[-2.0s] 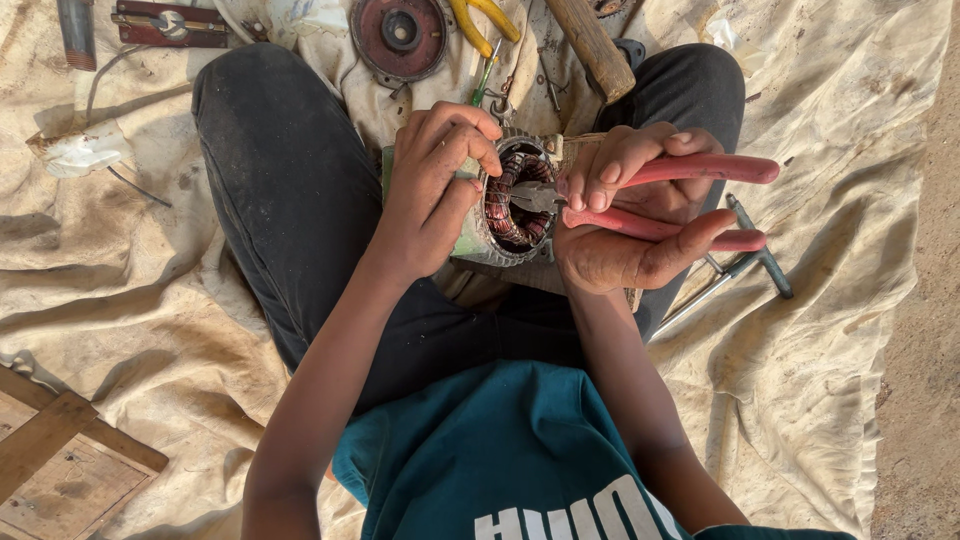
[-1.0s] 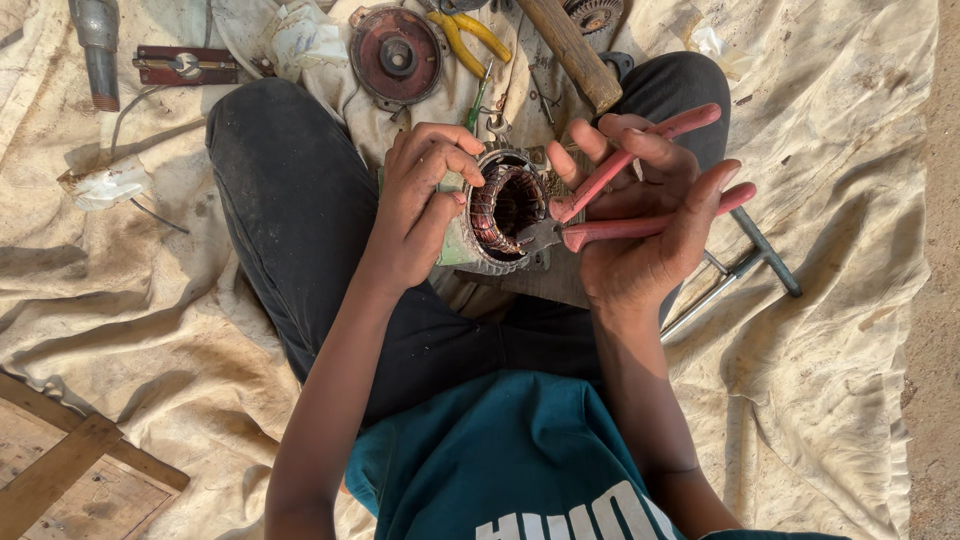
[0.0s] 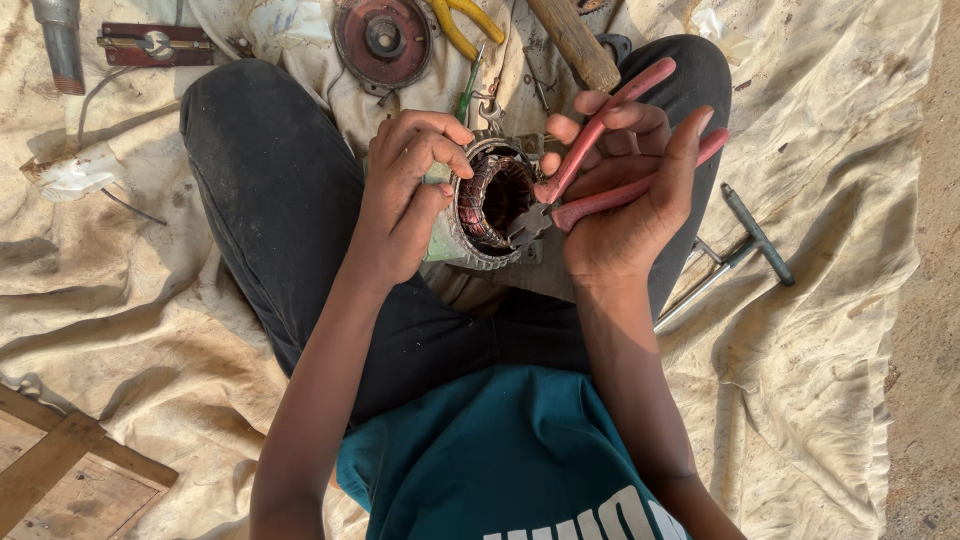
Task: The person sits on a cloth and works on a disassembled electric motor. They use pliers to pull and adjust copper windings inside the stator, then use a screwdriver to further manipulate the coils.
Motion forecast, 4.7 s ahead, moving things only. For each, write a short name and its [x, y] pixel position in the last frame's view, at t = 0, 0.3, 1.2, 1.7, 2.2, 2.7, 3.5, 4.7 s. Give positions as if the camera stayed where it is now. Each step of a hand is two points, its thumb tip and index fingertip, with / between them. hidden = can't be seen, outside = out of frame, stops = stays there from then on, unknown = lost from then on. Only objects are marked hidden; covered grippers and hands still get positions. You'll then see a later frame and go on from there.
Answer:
red-handled cutting pliers: [600, 177] [593, 178] [630, 211] [624, 408] [568, 367] [642, 240] [555, 328] [539, 175]
left hand: [442, 195]/[459, 179] [435, 197]/[451, 181] [492, 226]/[486, 189] [561, 393]/[550, 375] [530, 369]/[538, 326] [500, 254]/[490, 234] [487, 266]/[489, 236] [517, 267]/[488, 231]
right hand: [719, 123]/[616, 118] [715, 118]/[620, 100] [770, 228]/[657, 213] [803, 426]/[631, 337] [576, 401]/[574, 324] [665, 276]/[656, 245] [566, 401]/[571, 343] [624, 110]/[520, 205]

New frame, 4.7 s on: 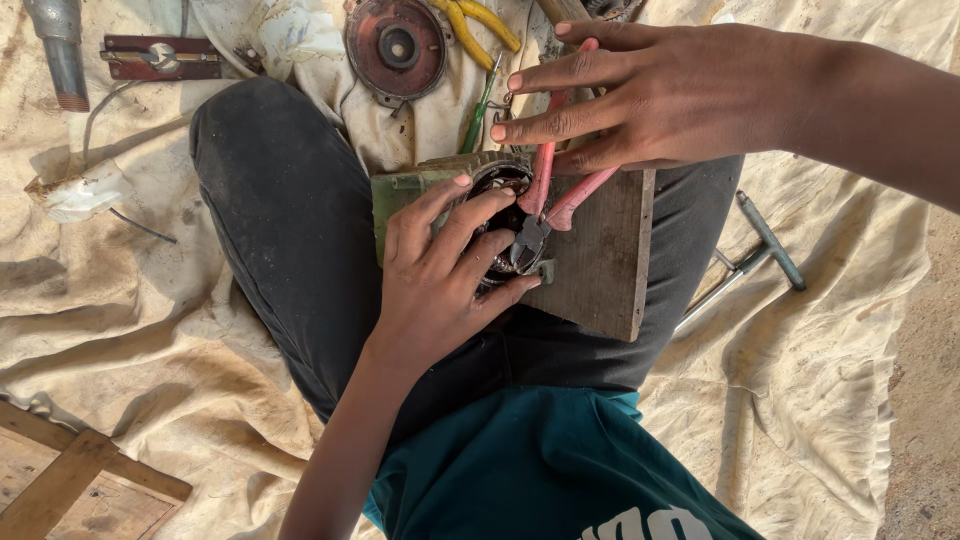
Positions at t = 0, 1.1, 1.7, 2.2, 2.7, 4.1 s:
red-handled cutting pliers: [555, 187] [599, 244] [586, 324] [574, 346] [693, 208] [520, 178]
green motor stator with copper windings on a wooden base: [501, 228] [496, 224] [500, 218] [499, 219] [497, 209] [488, 230]
left hand: [533, 283]/[503, 246] [527, 282]/[515, 258] [518, 282]/[518, 262] [516, 279]/[511, 256] [507, 266]/[508, 265] [506, 292]/[516, 279]
right hand: [644, 121]/[536, 219] [622, 253]/[640, 184] [580, 370]/[594, 324] [582, 401]/[577, 349] [735, 192]/[745, 175] [523, 153]/[494, 177]

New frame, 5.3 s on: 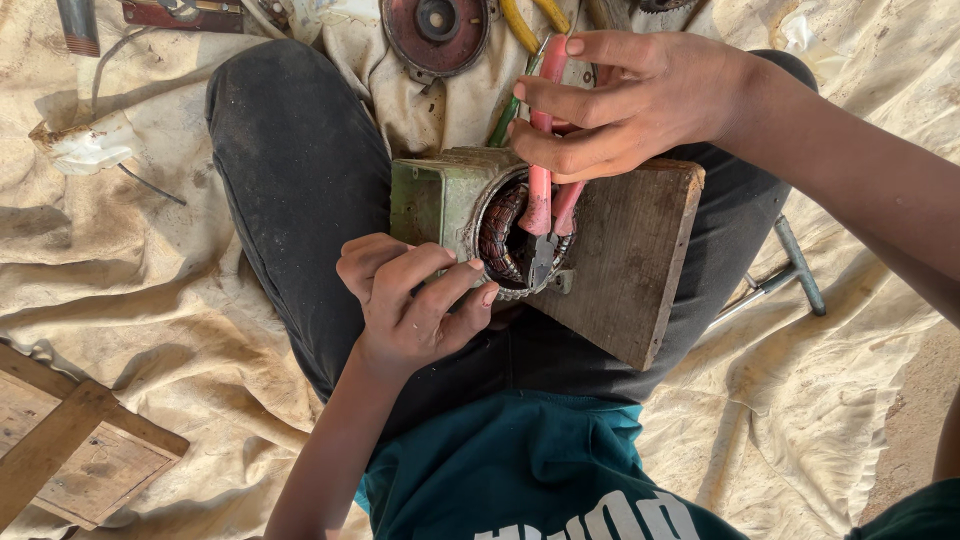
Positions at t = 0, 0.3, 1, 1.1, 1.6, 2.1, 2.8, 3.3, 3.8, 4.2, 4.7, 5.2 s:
red-handled cutting pliers: [550, 183] [553, 185] [554, 179] [553, 177] [549, 183] [541, 175] [537, 177] [543, 182] [552, 184] [555, 185] [560, 188] [599, 157]
left hand: [503, 286]/[478, 272] [520, 293]/[504, 274] [539, 287]/[521, 285] [537, 285]/[520, 283] [533, 285]/[515, 287] [529, 283]/[509, 278] [536, 283]/[508, 269] [537, 287]/[508, 271] [537, 290]/[513, 272] [536, 292]/[513, 275] [539, 294]/[520, 276] [535, 289]/[516, 269]
right hand: [555, 172]/[524, 129] [554, 124]/[539, 122] [567, 183]/[530, 124] [554, 174]/[518, 129] [541, 135]/[517, 142] [547, 145]/[561, 158] [539, 144]/[501, 119] [546, 180]/[514, 122] [571, 193]/[544, 128] [562, 198]/[528, 140] [554, 181]/[540, 134] [624, 137]/[638, 93]

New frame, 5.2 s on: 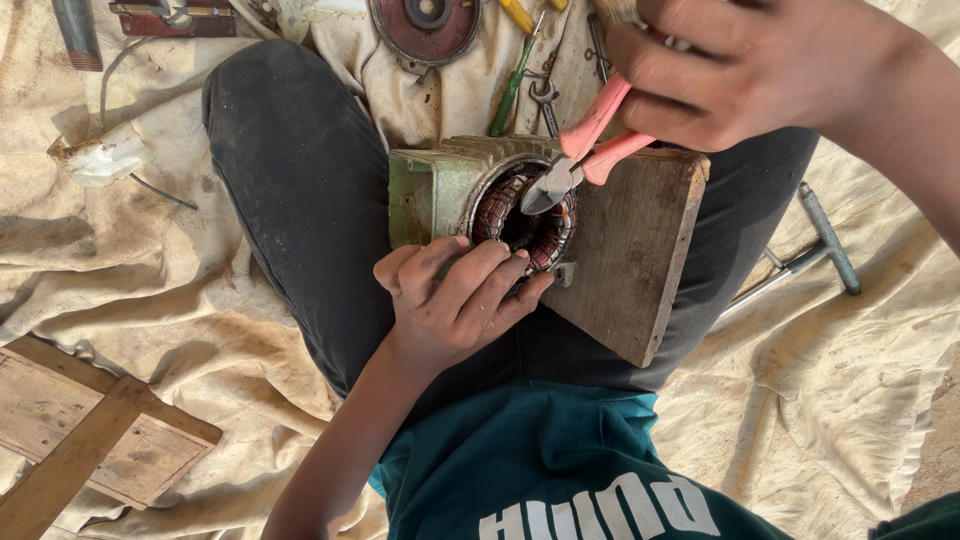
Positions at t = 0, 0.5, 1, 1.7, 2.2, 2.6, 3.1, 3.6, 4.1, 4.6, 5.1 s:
red-handled cutting pliers: [603, 138] [618, 402] [597, 347] [546, 293] [542, 280] [545, 276] [537, 275] [548, 276] [552, 280] [554, 283] [514, 279]
green motor stator with copper windings on a wooden base: [514, 218] [516, 198] [505, 172] [503, 165] [509, 156] [509, 152] [510, 146] [513, 143] [512, 146] [515, 150] [505, 147]
left hand: [543, 277]/[522, 258] [517, 269]/[522, 258] [501, 245]/[525, 224] [505, 239]/[506, 231] [506, 226]/[518, 213] [506, 225]/[513, 214] [501, 222]/[506, 215] [506, 218]/[521, 199] [511, 221]/[511, 213] [513, 220]/[518, 214] [494, 214]/[498, 203]
right hand: [629, 114]/[641, 67] [605, 455]/[586, 410] [579, 409]/[567, 368] [541, 356]/[558, 307] [533, 347]/[558, 297] [535, 346]/[557, 294] [523, 349]/[545, 297] [542, 347]/[565, 299] [560, 350]/[572, 290] [558, 351]/[578, 307] [496, 336]/[527, 326]

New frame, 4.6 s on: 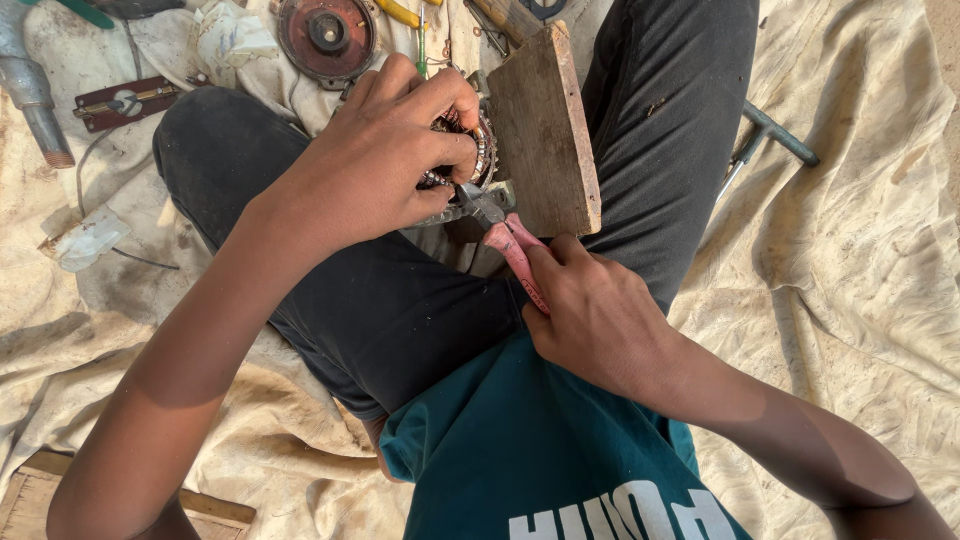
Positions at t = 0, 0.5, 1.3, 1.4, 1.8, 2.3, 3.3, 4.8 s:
red-handled cutting pliers: [514, 245] [478, 255] [461, 258] [456, 272] [526, 253] [513, 253] [472, 258] [498, 276]
left hand: [451, 191]/[451, 182] [434, 194]/[432, 181] [409, 146]/[420, 121] [424, 116]/[422, 81] [449, 149]/[447, 148] [443, 197]/[440, 188] [438, 268]/[453, 324] [515, 309]/[541, 327]
right hand: [541, 307]/[545, 260] [481, 315]/[506, 294] [445, 323]/[480, 303] [460, 339]/[468, 287] [524, 321]/[495, 290] [495, 310]/[489, 250] [513, 258]/[488, 234] [523, 254]/[511, 289]

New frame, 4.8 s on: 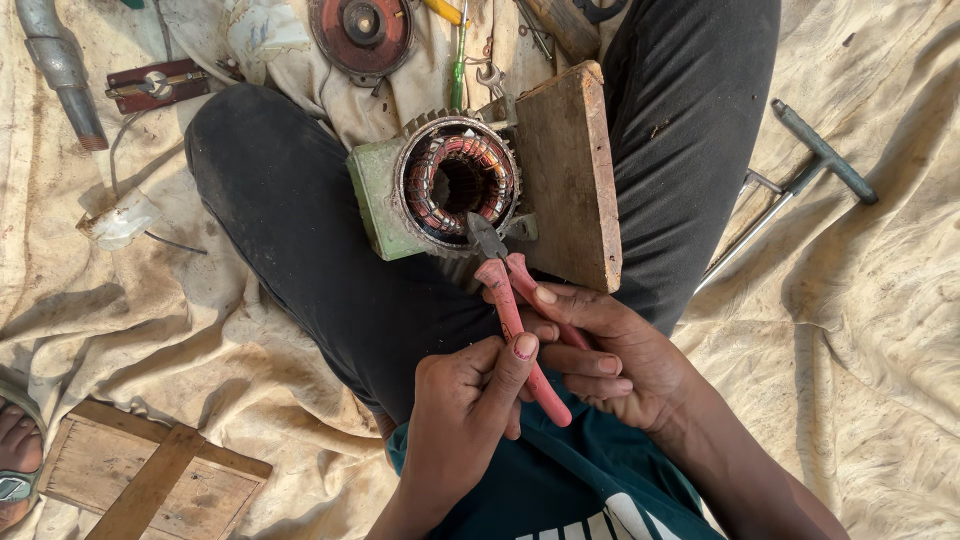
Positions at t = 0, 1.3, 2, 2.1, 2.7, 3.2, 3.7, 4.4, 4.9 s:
red-handled cutting pliers: [514, 300] [522, 314] [539, 315] [539, 316] [543, 314] [584, 301] [585, 297] [648, 274] [670, 109]
green motor stator with copper windings on a wooden base: [458, 183] [458, 183] [462, 177] [462, 177] [462, 177] [463, 178] [457, 180] [514, 160] [512, 150]
left hand: [527, 341]/[552, 355] [441, 329]/[428, 305] [491, 231]/[484, 223] [483, 235]/[484, 226] [479, 236]/[486, 232] [486, 234]/[492, 231] [449, 191]/[411, 144] [458, 149]/[460, 95] [386, 97]/[392, 84]
right hand: [543, 280]/[527, 312] [525, 335]/[491, 316] [551, 330]/[533, 364] [550, 329]/[535, 362] [545, 341]/[527, 361] [600, 338]/[599, 359] [590, 331]/[576, 337] [650, 336]/[628, 327] [630, 143]/[637, 119]

